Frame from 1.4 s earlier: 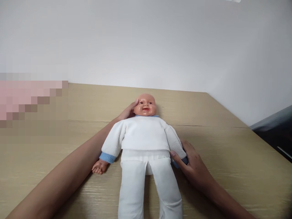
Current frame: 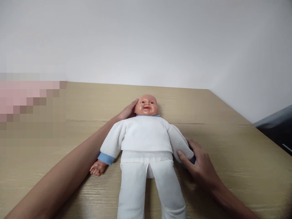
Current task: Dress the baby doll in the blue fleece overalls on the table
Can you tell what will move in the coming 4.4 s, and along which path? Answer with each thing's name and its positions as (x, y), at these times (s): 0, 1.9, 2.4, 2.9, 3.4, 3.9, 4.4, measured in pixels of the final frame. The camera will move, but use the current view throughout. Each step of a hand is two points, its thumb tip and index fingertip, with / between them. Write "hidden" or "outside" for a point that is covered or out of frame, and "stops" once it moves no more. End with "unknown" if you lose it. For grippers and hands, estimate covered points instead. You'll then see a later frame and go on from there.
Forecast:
left hand: (139, 98)/(150, 106) outside outside unknown

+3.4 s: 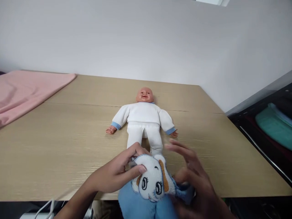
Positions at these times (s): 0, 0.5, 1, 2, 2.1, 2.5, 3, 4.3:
blue fleece overalls: (151, 193) (149, 175) (146, 169) (142, 164) (141, 165) (140, 166) (142, 167) (143, 167)
left hand: (143, 168)/(143, 163) (147, 168)/(146, 163) (139, 156)/(143, 155) (136, 146)/(145, 144) (137, 142)/(147, 143) (137, 166)/(144, 157) (135, 172)/(149, 158) (130, 159)/(140, 155)
right hand: (170, 194)/(175, 187) (158, 182)/(168, 170) (151, 178)/(154, 166) (151, 155)/(141, 144) (149, 179)/(139, 163) (150, 157)/(143, 153) (152, 176)/(141, 160) (160, 204)/(134, 163)

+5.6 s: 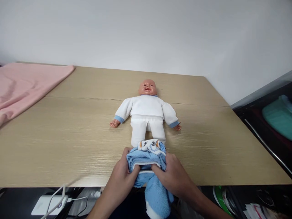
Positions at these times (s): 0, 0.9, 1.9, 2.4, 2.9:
blue fleece overalls: (151, 170) (149, 170) (147, 156) (144, 157) (151, 161)
left hand: (138, 160)/(138, 156) (136, 163)/(136, 153) (131, 152)/(132, 145) (125, 151)/(125, 140) (156, 150)/(152, 147)
right hand: (155, 163)/(154, 164) (152, 163)/(150, 158) (149, 150)/(146, 146) (155, 154)/(152, 149) (162, 147)/(161, 147)

